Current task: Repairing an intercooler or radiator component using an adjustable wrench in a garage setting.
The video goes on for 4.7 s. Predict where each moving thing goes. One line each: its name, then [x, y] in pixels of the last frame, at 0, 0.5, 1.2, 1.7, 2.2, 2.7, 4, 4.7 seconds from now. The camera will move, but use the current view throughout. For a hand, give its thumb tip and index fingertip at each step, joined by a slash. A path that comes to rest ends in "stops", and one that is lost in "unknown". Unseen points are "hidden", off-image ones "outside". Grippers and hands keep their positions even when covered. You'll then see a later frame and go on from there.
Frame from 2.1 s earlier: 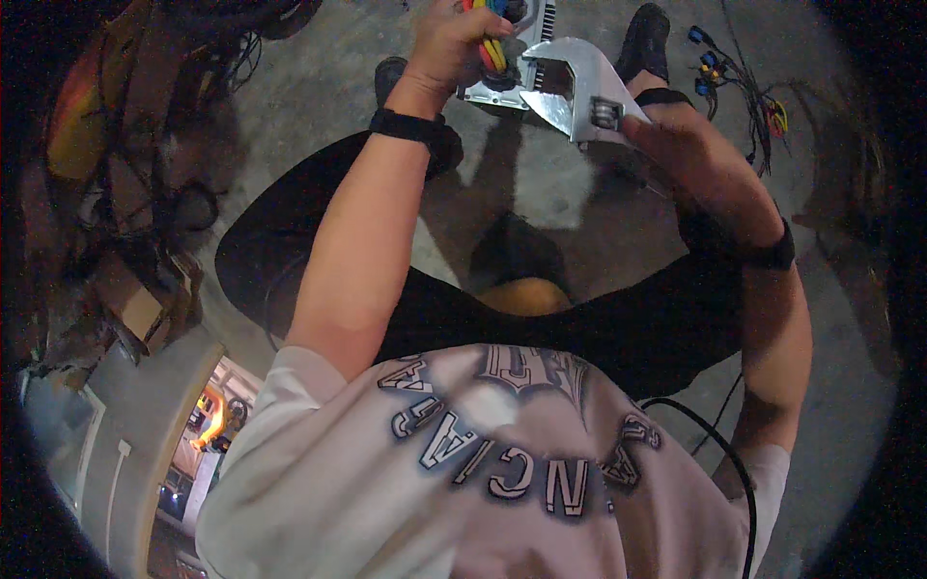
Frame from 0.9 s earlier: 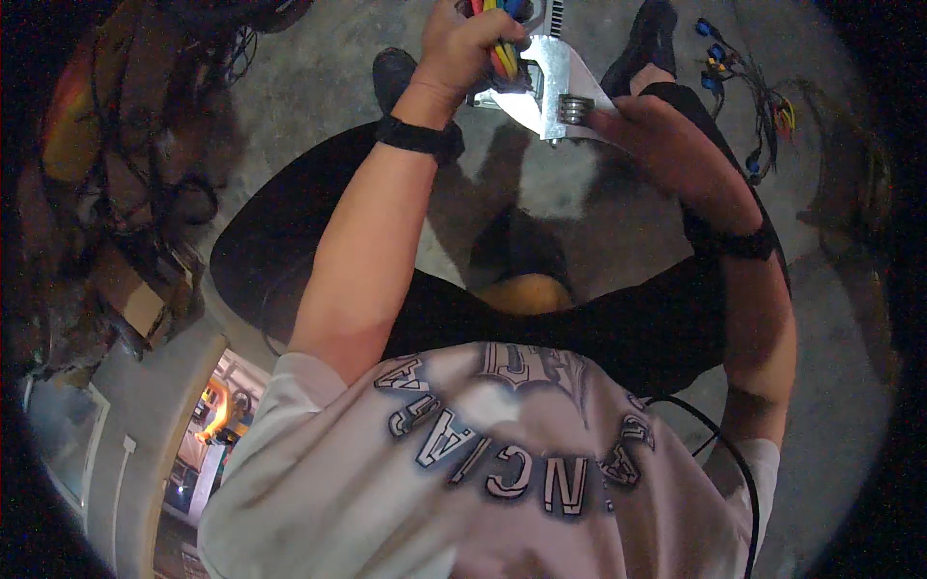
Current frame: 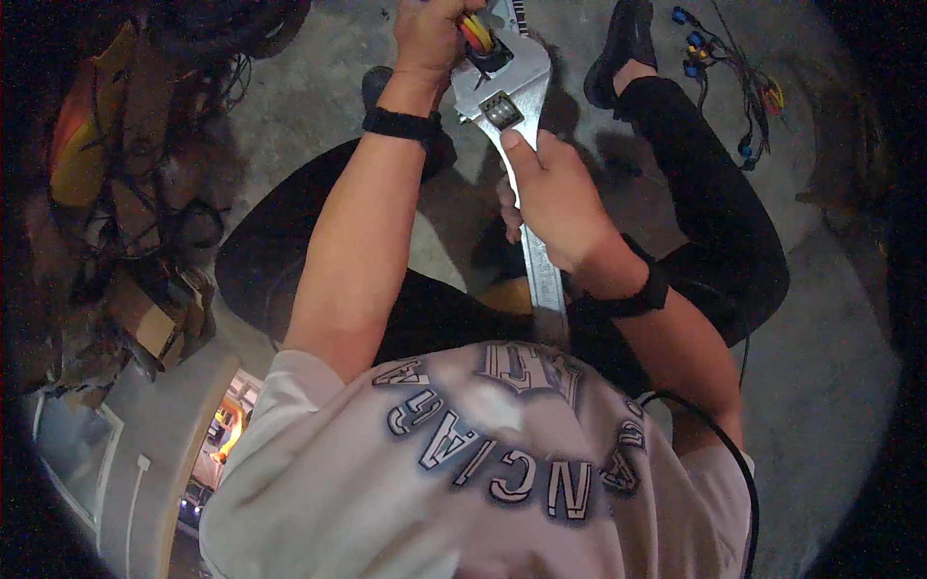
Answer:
large silver adjustable wrench: [523, 162] [534, 195] [536, 131] [553, 27] [570, 54] [564, 56] [524, 63] [539, 64]
finned metal controller box with coloured wire bundle: [484, 35] [479, 40] [448, 36] [427, 34] [460, 38] [450, 43] stops
left hand: outside [455, 2]/outside [432, 3]/[430, 0] [412, 7]/outside [451, 2]/outside [454, 18]/outside [442, 14]/outside [441, 14]/outside
right hand: [503, 132]/[501, 167] [514, 155]/[512, 181] [534, 147]/[549, 175] [545, 29]/[584, 75] [563, 64]/[599, 88] [548, 69]/[591, 92] [506, 76]/[561, 100] [517, 66]/[580, 85]

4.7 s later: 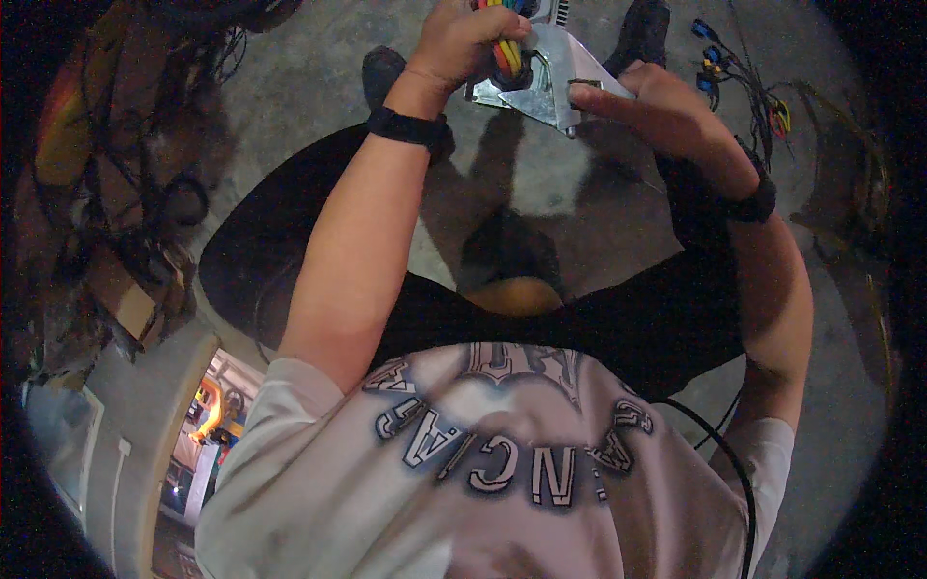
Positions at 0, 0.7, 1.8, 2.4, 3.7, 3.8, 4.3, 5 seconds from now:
large silver adjustable wrench: [597, 87] [596, 86] [596, 100] [581, 114] [608, 126] [596, 128] [590, 112] [589, 113]
finned metal controller box with coloured wire bundle: [516, 52] [518, 53] [512, 52] [515, 58] [539, 40] [524, 44] [503, 60] [511, 80]
left hand: [513, 21]/outside [515, 25]/outside [505, 26]/outside [510, 48]/[506, 32] outside/[522, 6] [507, 12]/[509, 10] [492, 18]/[490, 14] [503, 46]/[504, 33]
right hand: [581, 89]/[628, 111] [579, 100]/[620, 130] [580, 90]/[629, 141] [569, 115]/[609, 153] [594, 114]/[609, 163] [581, 116]/[606, 168] [591, 136]/[603, 141] [580, 120]/[630, 142]

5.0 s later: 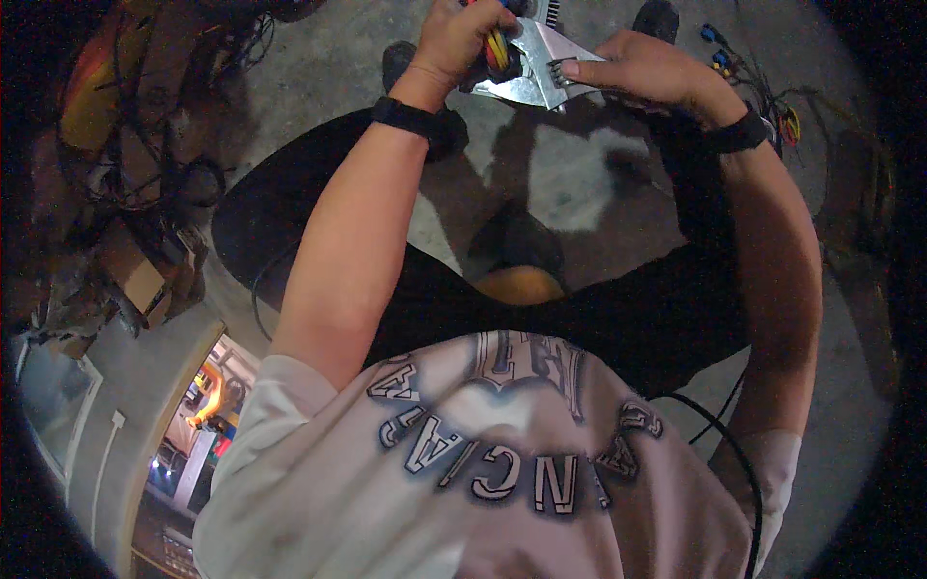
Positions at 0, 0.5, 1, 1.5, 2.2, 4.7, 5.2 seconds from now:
large silver adjustable wrench: [575, 68] [574, 62] [566, 78] [566, 81] [570, 91] [566, 122] [605, 116]
finned metal controller box with coloured wire bundle: [504, 43] [502, 41] [500, 47] [500, 54] [499, 61] [512, 41] [533, 41]
left hand: [495, 11]/[499, 4] [495, 9]/[499, 0] [485, 20]/[490, 11] [488, 22]/[494, 10] [484, 30]/[488, 16] [498, 9]/[502, 6] [516, 2]/[516, 4]
right hand: [564, 71]/[620, 100] [558, 67]/[629, 97] [548, 89]/[608, 120] [550, 89]/[607, 118] [552, 95]/[584, 118] [546, 120]/[562, 155] [586, 139]/[613, 140]

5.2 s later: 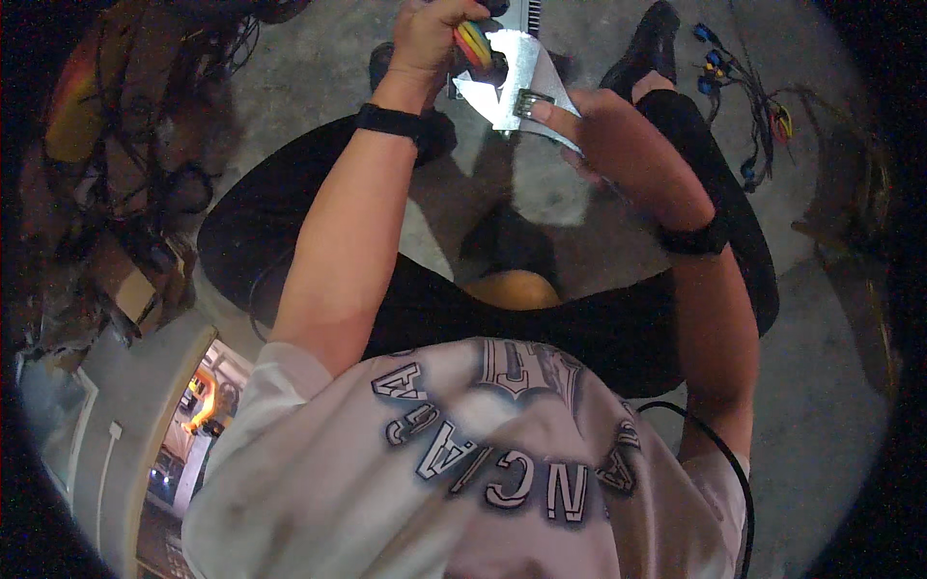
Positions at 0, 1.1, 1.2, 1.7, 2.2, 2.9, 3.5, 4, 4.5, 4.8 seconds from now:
large silver adjustable wrench: [553, 113] [624, 123] [613, 130] [591, 160] [571, 180] [591, 200] [585, 201] [582, 192] [571, 181] [551, 141]
finned metal controller box with coloured wire bundle: [485, 41] [557, 44] [547, 49] [541, 59] [542, 63] [564, 78] [561, 72] [546, 68] [527, 54] [507, 43]
left hand: [465, 4]/[467, 5] [539, 12]/outside [534, 16]/[533, 3] [528, 23]/[527, 8] [524, 26]/[516, 17] [554, 37]/[549, 40] [550, 29]/[547, 34] [531, 25]/[524, 28] [505, 8]/[501, 11] outside
right hand: [533, 137]/[564, 135] [616, 141]/[623, 162] [597, 139]/[609, 167] [570, 154]/[576, 180] [550, 151]/[550, 178] [572, 176]/[571, 196] [575, 179]/[566, 195] [565, 174]/[565, 188] [549, 163]/[560, 186] [544, 156]/[548, 162]

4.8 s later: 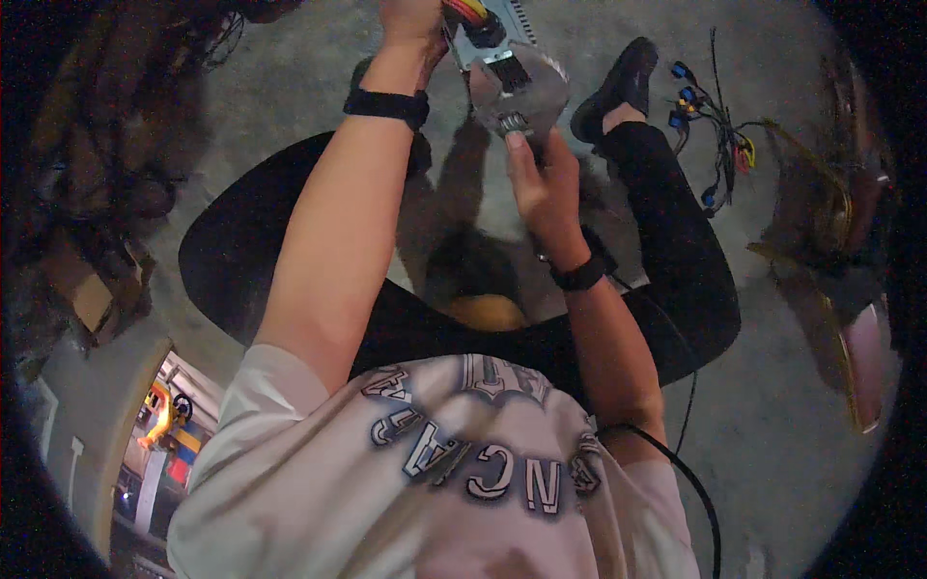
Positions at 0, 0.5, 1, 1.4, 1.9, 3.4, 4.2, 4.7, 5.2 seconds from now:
large silver adjustable wrench: [521, 123] [586, 110] [590, 100] [601, 96] [612, 123] [580, 124] [599, 103] [590, 106] [575, 110]
finned metal controller box with coloured wire bundle: [484, 26] [477, 41] [488, 56] [509, 68] [531, 95] [523, 66] [533, 50] [527, 52] [520, 55]
left hand: outside outside [478, 6]/outside [512, 30]/[518, 12] [546, 66]/[545, 40] [472, 61]/[468, 54] [482, 63]/[461, 60] [474, 53]/[455, 53] [473, 56]/[453, 55]
right hand: [513, 138]/[517, 146] [580, 110]/[583, 133] [580, 101]/[602, 138] [590, 106]/[616, 127] [603, 135]/[617, 142] [572, 131]/[586, 124] [592, 111]/[601, 114] [581, 115]/[593, 112] [567, 118]/[578, 109]

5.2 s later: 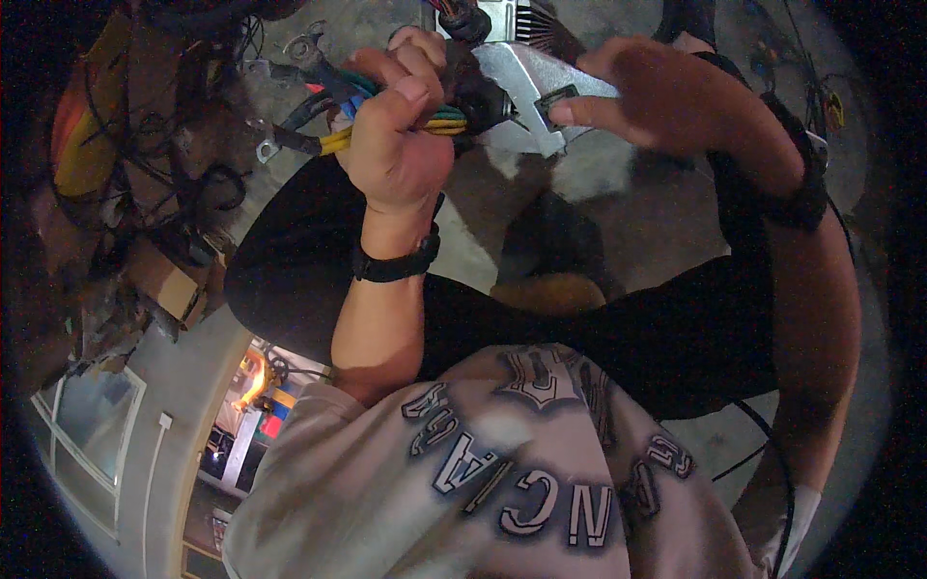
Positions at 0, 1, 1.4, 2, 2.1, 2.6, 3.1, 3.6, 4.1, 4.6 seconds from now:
large silver adjustable wrench: [579, 98] [570, 100] [592, 99] [621, 137] [624, 133] [626, 143] [605, 152] [610, 120] [633, 108] [609, 146]
finned metal controller box with coloured wire bundle: [472, 75] [499, 49] [526, 48] [517, 69] [507, 65] [515, 42] [518, 31] outside outside outside
left hand: [414, 101]/[403, 98] [457, 12]/[465, 39] [534, 11]/[520, 32] [489, 17]/[491, 45] [473, 7]/[479, 41] outside/[466, 19] outside/[469, 4] outside outside outside
right hand: [563, 116]/[589, 91] [546, 117]/[580, 110] [595, 117]/[583, 100] [652, 157]/[658, 151] [662, 164]/[671, 164] [646, 166]/[652, 170] [626, 186]/[632, 204] [628, 150]/[630, 175] [679, 163]/[670, 158] [638, 208]/[629, 204]

